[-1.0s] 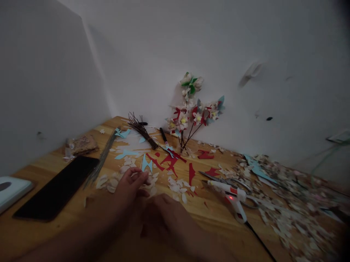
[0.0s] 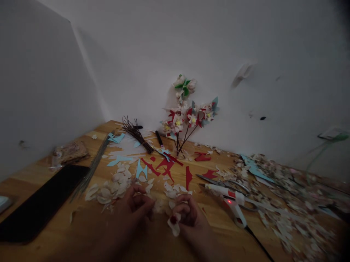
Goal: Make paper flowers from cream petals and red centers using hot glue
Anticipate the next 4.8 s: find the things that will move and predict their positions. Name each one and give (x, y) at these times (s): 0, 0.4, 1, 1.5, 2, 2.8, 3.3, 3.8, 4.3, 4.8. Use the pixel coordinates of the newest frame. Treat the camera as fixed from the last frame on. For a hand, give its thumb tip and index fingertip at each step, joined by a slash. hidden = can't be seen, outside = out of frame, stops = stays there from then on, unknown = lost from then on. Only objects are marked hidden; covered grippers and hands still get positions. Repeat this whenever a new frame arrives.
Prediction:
small cream flower with red center: (174, 221) (170, 249) (168, 253) (168, 255) (169, 257) (171, 241) (171, 238) (171, 236) (175, 222) (174, 231)
left hand: (155, 197)/(145, 194) (163, 227)/(156, 226) (166, 234)/(162, 239) (167, 237)/(161, 238) (167, 240)/(161, 233) (170, 230)/(160, 212) (172, 227)/(161, 210) (171, 229)/(165, 208) (154, 229)/(158, 191) (162, 239)/(158, 192)
right hand: (170, 225)/(179, 205) (171, 239)/(176, 220) (169, 236)/(175, 222) (168, 239)/(175, 221) (168, 241)/(175, 222) (167, 227)/(180, 211) (167, 228)/(181, 212) (168, 226)/(182, 213) (169, 219)/(186, 209) (165, 236)/(181, 213)

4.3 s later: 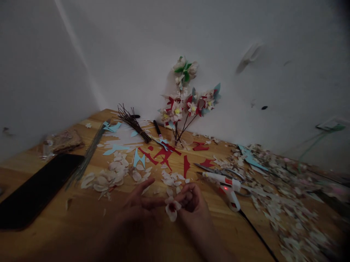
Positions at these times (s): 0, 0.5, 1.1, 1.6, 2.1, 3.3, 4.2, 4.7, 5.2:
small cream flower with red center: (172, 208) (171, 216) (176, 200) (177, 204) (176, 210) (159, 225) (157, 222) stops
left hand: (151, 214)/(155, 179) (159, 224)/(155, 180) (157, 222)/(154, 175) (160, 224)/(151, 176) (158, 221)/(151, 178) (142, 176)/(137, 166) (149, 180)/(146, 174) (145, 175)/(141, 176) (144, 172)/(138, 184)
right hand: (166, 205)/(183, 195) (162, 221)/(177, 199) (169, 213)/(180, 197) (171, 205)/(189, 196) (170, 203)/(190, 200) (166, 216)/(170, 211) (175, 213)/(166, 203) (164, 196)/(164, 192) (160, 186)/(159, 188)

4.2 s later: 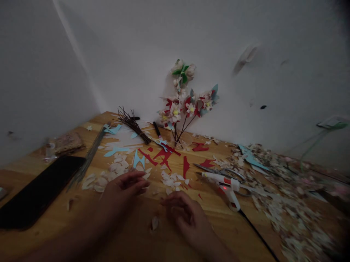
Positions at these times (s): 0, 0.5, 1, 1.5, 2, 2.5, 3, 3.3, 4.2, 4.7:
cream petal: hidden hidden hidden (160, 181) (156, 189) (151, 190) hidden hidden (142, 189) hidden
left hand: (148, 180)/(145, 174) (144, 175)/(141, 177) (143, 173)/(137, 184) (139, 172)/(133, 196) (156, 189)/(151, 194) (154, 185)/(149, 193) (157, 195)/(150, 191) (156, 196)/(144, 190) (155, 192)/(148, 187) (154, 192)/(145, 191)
right hand: (173, 213)/(164, 203) (163, 197)/(163, 192) (160, 186)/(158, 189) (158, 184)/(162, 186) (151, 190)/(158, 191) (149, 197)/(160, 184) (154, 204)/(167, 189) (153, 208)/(169, 192) (152, 208)/(170, 193) (150, 208)/(170, 193)

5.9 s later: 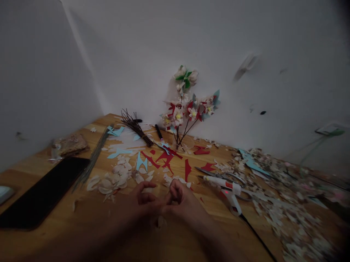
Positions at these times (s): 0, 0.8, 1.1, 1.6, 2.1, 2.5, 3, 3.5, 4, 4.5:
white hot glue gun: (226, 187) (226, 187) (226, 187) (226, 186) (208, 205) (207, 209) (203, 207) (203, 210) (204, 210) (203, 207)
small cream flower with red center: (160, 222) (160, 222) (192, 228) (209, 235) stops
left hand: (163, 201)/(155, 186) (158, 190)/(149, 181) (159, 190)/(149, 181) (160, 191)/(151, 182) (158, 190)/(150, 183) (159, 191)/(150, 184) stops
right hand: (156, 210)/(175, 197) (212, 222)/(209, 212) (249, 211)/(251, 211) (219, 193)/(217, 189) (198, 214)/(193, 211) (197, 221)/(193, 217) (196, 219)/(195, 215) (195, 221)/(192, 217) (195, 220)/(191, 208) (194, 214)/(192, 206)

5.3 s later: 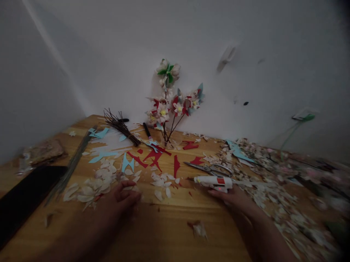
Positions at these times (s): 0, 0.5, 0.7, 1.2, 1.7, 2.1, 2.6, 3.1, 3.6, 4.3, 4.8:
small cream flower with red center: (197, 229) (197, 229) (197, 229) (193, 212) (169, 199) (164, 202) (160, 203) (161, 204) (162, 208) (159, 213) (161, 214)
cream petal: hidden hidden hidden hidden (135, 191) (135, 191) (139, 195) (144, 199) (149, 205) (150, 218) (149, 215)
left hand: (145, 190)/(135, 184) (144, 191)/(135, 185) (144, 192)/(135, 185) (142, 192)/(135, 185) (142, 193)/(134, 187) (144, 196)/(137, 185) (146, 219)/(139, 199) (145, 221)/(140, 201) (148, 224)/(144, 202) (148, 227)/(147, 213) unknown
right hand: (211, 188)/(207, 184) (234, 209)/(230, 202) (215, 225)/(202, 233) (184, 210)/(186, 211) (166, 203)/(163, 200) (170, 204)/(162, 203) (160, 208)/(158, 208) (159, 208)/(159, 209) (158, 210)/(159, 210) (159, 214)/(157, 214) (159, 217)/(157, 216)

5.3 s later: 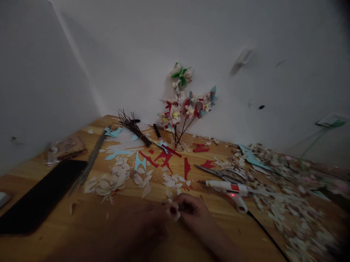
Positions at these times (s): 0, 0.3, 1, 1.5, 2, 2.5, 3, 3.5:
small cream flower with red center: (173, 210) (176, 203) (178, 212) (176, 217) (173, 219) (174, 220) (172, 219) (171, 217)
cream petal: (164, 209) (163, 208) (162, 204) (171, 208) (168, 210) (168, 213) (168, 211) (165, 214)
right hand: (173, 213)/(172, 212) (172, 212)/(177, 207) (173, 206)/(178, 208) (173, 210)/(174, 214) (171, 210)/(174, 217) (171, 208)/(174, 218) (172, 208)/(172, 220) (175, 205)/(173, 218)

